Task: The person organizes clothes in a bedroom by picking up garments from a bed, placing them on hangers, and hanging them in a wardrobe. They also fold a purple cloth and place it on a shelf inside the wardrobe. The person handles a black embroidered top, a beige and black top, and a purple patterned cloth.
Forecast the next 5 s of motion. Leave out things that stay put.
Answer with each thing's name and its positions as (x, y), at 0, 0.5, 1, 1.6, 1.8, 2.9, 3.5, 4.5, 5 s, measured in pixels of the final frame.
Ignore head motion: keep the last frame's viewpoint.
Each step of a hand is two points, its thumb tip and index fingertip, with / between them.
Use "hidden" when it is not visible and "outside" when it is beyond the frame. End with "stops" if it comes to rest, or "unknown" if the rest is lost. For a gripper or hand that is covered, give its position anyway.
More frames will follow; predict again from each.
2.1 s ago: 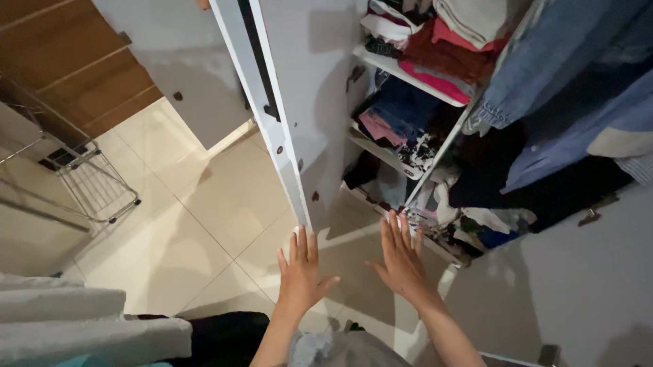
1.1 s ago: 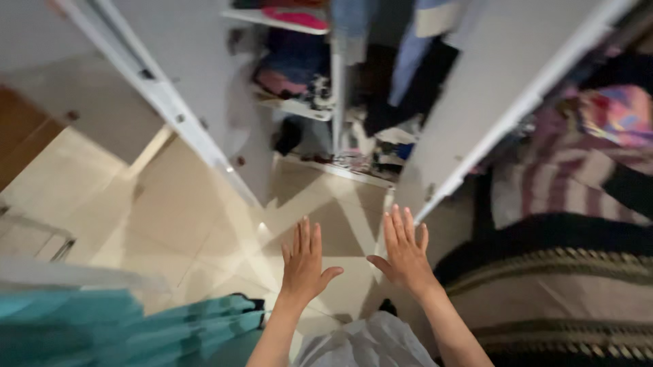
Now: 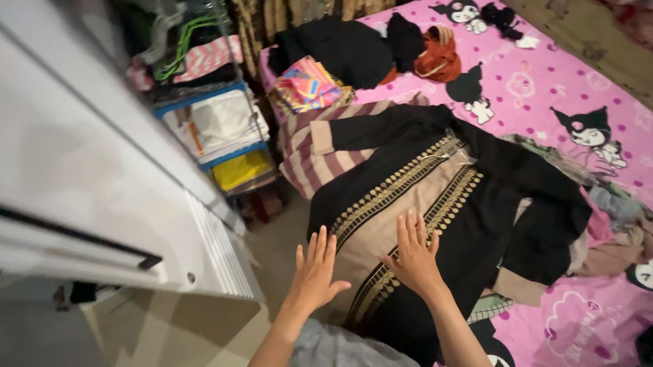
black gold-embroidered dress on a clear hanger: (423, 224) (423, 224) (423, 224) (423, 224) (436, 209) (439, 196) (430, 182) (430, 174) (421, 182)
left hand: (350, 286)/(331, 236) (378, 232)/(374, 189) (405, 172)/(408, 140) (430, 159)/(435, 136) (435, 140)/(438, 119) (438, 46)/(434, 46) (400, 33)/(391, 30) (368, 41)/(360, 39) (363, 87)/(356, 85)
right hand: (382, 257)/(402, 216) (422, 220)/(451, 191) (465, 169)/(485, 151) (501, 150)/(504, 139) (510, 138)/(511, 126) (445, 244)/(480, 245) (403, 247)/(423, 246) (632, 66)/(620, 94) (446, 221)/(475, 210)

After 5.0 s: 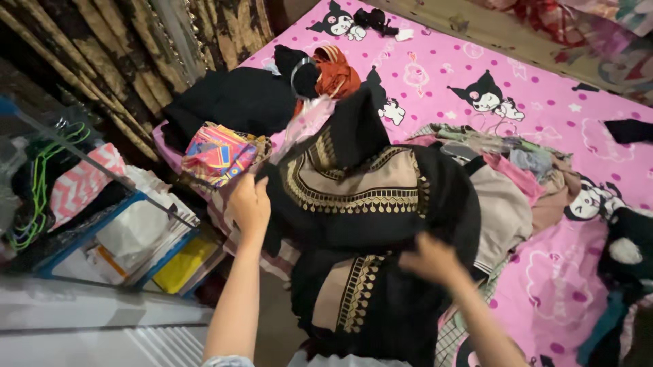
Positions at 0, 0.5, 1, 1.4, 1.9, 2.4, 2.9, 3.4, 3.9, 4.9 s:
black gold-embroidered dress on a clear hanger: (362, 214) (349, 215) (340, 213) (328, 233) (318, 255) (274, 348) outside outside outside outside
left hand: (263, 178)/(255, 179) (258, 194)/(252, 200) (213, 232)/(210, 232) (200, 280)/(199, 278) outside outside outside outside unknown
right hand: (401, 261)/(421, 236) (404, 270)/(406, 261) (488, 188)/(489, 177) (376, 275)/(377, 262) (391, 280)/(391, 277) outside outside outside outside outside

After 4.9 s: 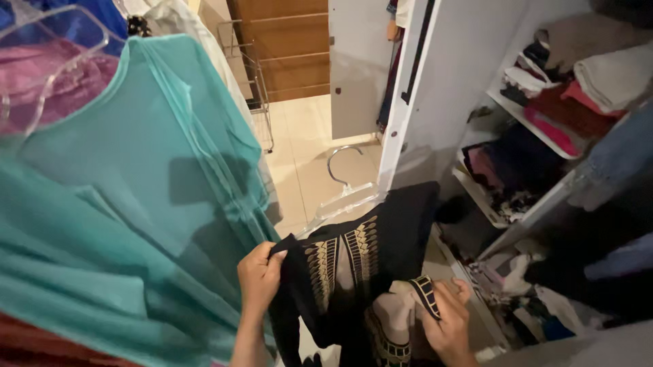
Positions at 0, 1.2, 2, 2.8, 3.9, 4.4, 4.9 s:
black gold-embroidered dress on a clear hanger: (357, 280) (352, 174) (343, 110) (339, 78) (374, 46) (388, 25) outside
left hand: (283, 249)/(280, 251) (298, 157)/(296, 159) (295, 93)/(295, 97) (296, 69)/(296, 71) (337, 31)/(336, 34) (357, 3)/(348, 7) outside
right hand: (423, 300)/(419, 288) (387, 191)/(387, 182) (384, 129)/(382, 121) (361, 99)/(360, 93) (399, 73)/(398, 67) (412, 46)/(413, 40) (441, 26)/(441, 22)

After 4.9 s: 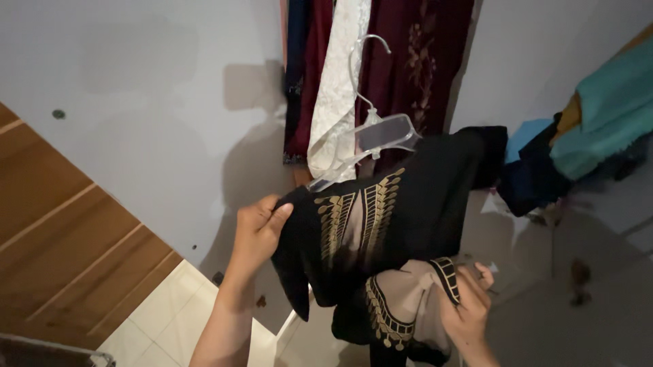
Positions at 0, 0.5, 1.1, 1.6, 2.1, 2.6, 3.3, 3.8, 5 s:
black gold-embroidered dress on a clear hanger: (377, 240) (410, 223) (432, 177) (478, 156) (514, 109) (503, 70) (429, 76) (399, 94) (365, 102)
left hand: (288, 205)/(280, 217) (323, 177)/(321, 177) (362, 122)/(358, 127) (434, 69)/(423, 75) outside outside outside unknown
right hand: (437, 281)/(433, 274) (458, 260)/(456, 251) (484, 207)/(483, 203) (522, 187)/(522, 182) (552, 162)/(550, 159) (534, 128)/(535, 125) (462, 136)/(460, 132) (384, 221)/(388, 220) (415, 139)/(424, 138)

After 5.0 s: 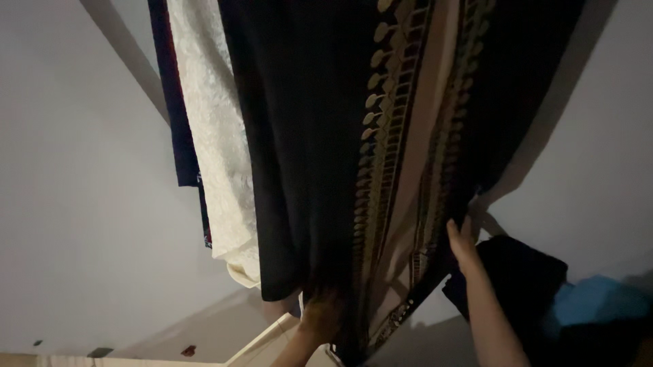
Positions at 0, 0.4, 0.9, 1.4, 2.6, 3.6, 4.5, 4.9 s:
black gold-embroidered dress on a clear hanger: (388, 168) (393, 175) (437, 204) stops
left hand: (341, 317)/(346, 299) (346, 342)/(346, 314) (331, 366)/(335, 319) (321, 365)/(320, 310) outside outside outside outside
right hand: (451, 218)/(468, 214) (432, 251)/(452, 235) (385, 331)/(417, 303) (357, 356)/(391, 327) outside outside outside outside

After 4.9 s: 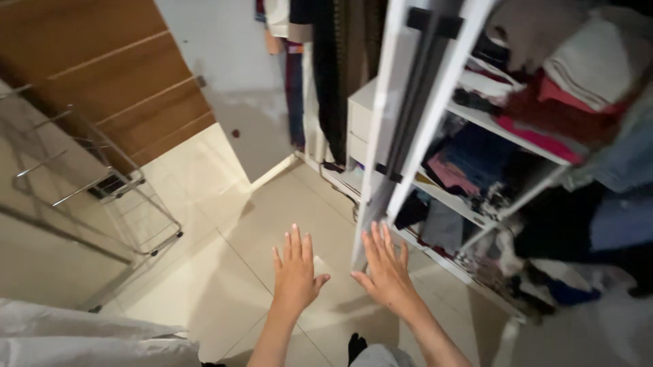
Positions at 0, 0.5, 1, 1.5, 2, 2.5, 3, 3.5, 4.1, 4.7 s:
left hand: (328, 278)/(305, 236) (365, 300)/(350, 250) (441, 366)/(423, 306) outside outside outside outside outside outside outside
right hand: (353, 274)/(367, 232) (398, 312)/(421, 274) outside/(516, 335) outside outside outside outside outside outside outside

